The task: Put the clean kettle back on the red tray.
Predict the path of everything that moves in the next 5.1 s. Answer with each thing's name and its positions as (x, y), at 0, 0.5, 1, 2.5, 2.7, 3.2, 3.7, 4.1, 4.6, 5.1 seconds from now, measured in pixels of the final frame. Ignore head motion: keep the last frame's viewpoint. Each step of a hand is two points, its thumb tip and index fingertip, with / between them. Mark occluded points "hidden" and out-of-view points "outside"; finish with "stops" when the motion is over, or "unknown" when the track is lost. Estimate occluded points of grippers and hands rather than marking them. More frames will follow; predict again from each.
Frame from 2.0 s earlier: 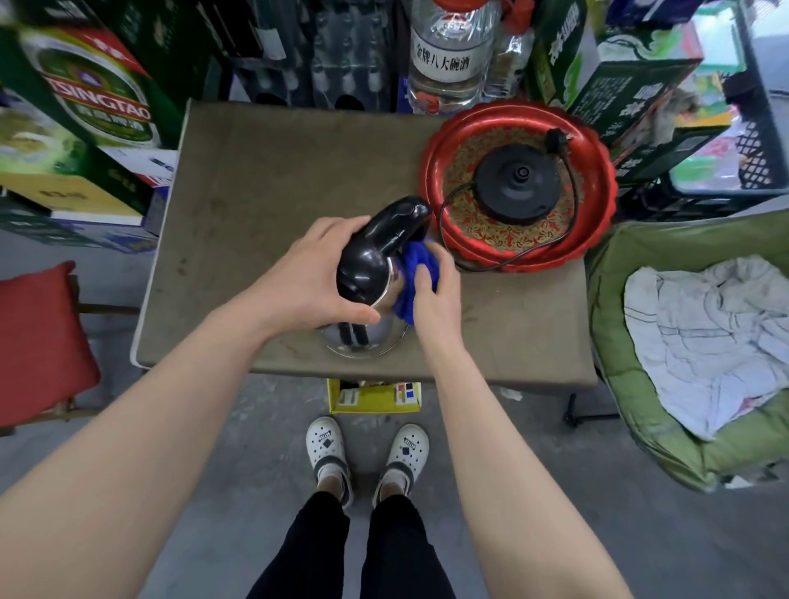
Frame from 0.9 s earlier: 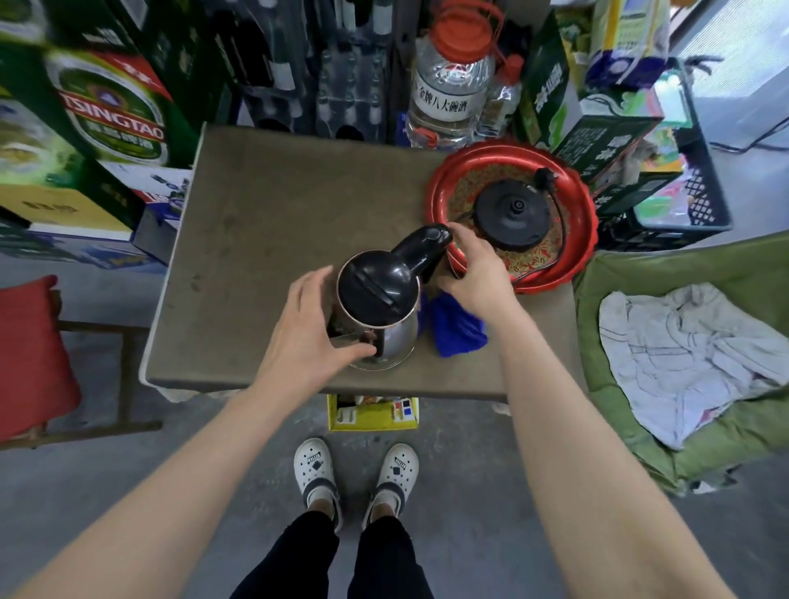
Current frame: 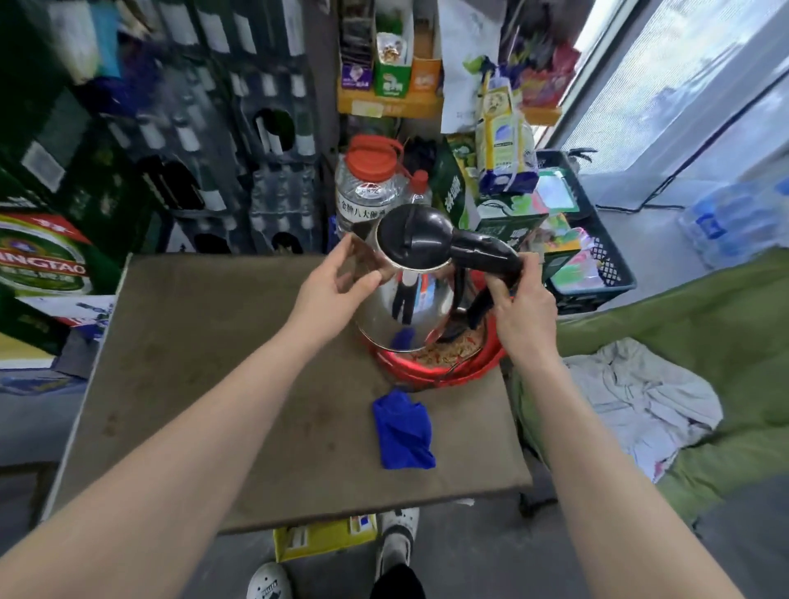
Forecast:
steel electric kettle with black lid and handle: (413, 278) (458, 264) (465, 265) (463, 268) (454, 260) (462, 275) (460, 265) (456, 253) (457, 261) (451, 264)
left hand: (377, 276)/(351, 235) (437, 263)/(407, 234) (447, 264)/(419, 233) (442, 305)/(425, 250) (429, 298)/(413, 246) (441, 313)/(422, 258) (441, 301)/(420, 249) (433, 289)/(418, 243) (424, 312)/(406, 265) (420, 320)/(404, 275)
right hand: (491, 274)/(509, 266) (517, 258)/(526, 254) (527, 264)/(534, 263) (506, 302)/(522, 293) (498, 291)/(514, 275) (507, 309)/(527, 287) (505, 294)/(528, 273) (501, 285)/(534, 262) (491, 304)/(512, 289) (493, 310)/(517, 280)

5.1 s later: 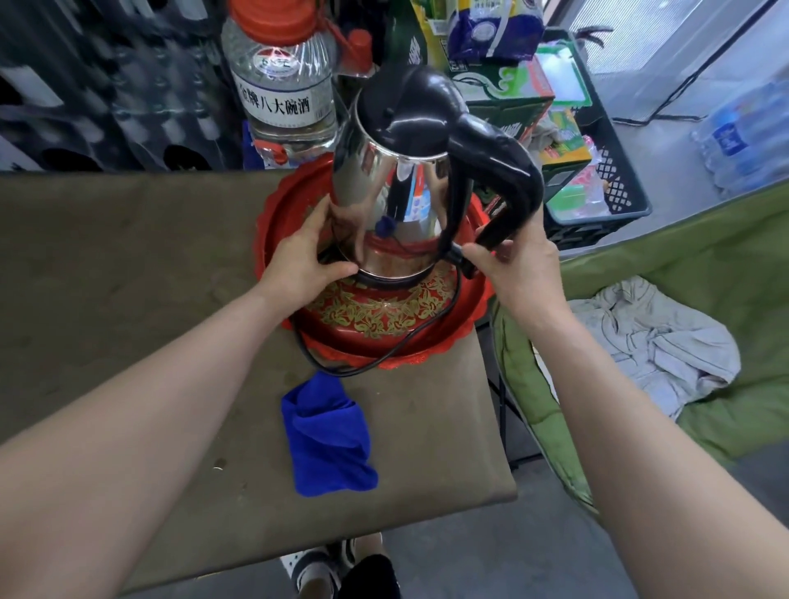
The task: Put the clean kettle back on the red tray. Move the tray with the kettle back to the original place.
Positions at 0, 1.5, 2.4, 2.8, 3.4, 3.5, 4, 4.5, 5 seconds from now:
steel electric kettle with black lid and handle: (401, 175) (353, 205) hidden hidden hidden hidden hidden hidden hidden
round red tray with gold pattern: (372, 284) (345, 319) hidden hidden hidden hidden hidden hidden hidden
black kettle power base with cord: (385, 280) (355, 330) hidden hidden hidden hidden hidden hidden hidden
left hand: (357, 268)/(330, 197) (227, 364)/(193, 305) unknown
right hand: (466, 249)/(505, 199) (462, 281)/(464, 252) unknown

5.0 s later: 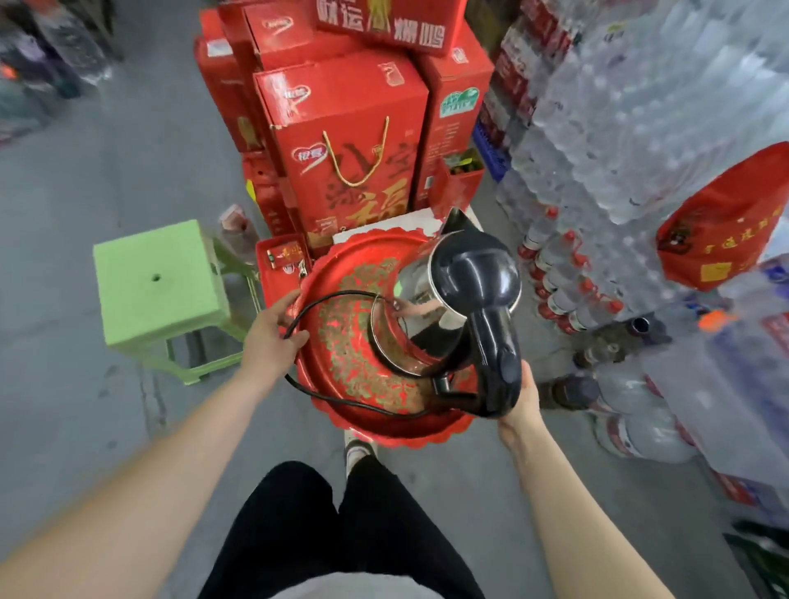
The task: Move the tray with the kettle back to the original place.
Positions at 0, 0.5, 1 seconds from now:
steel electric kettle with black lid and handle: (444, 305) (433, 268) (434, 264)
round red tray with gold pattern: (388, 340) (394, 274) (402, 271)
left hand: (304, 333)/(301, 288) (342, 255)/(347, 228) (354, 247)/(360, 224)
right hand: (487, 376)/(495, 358) (453, 312)/(460, 311) (444, 315)/(458, 312)

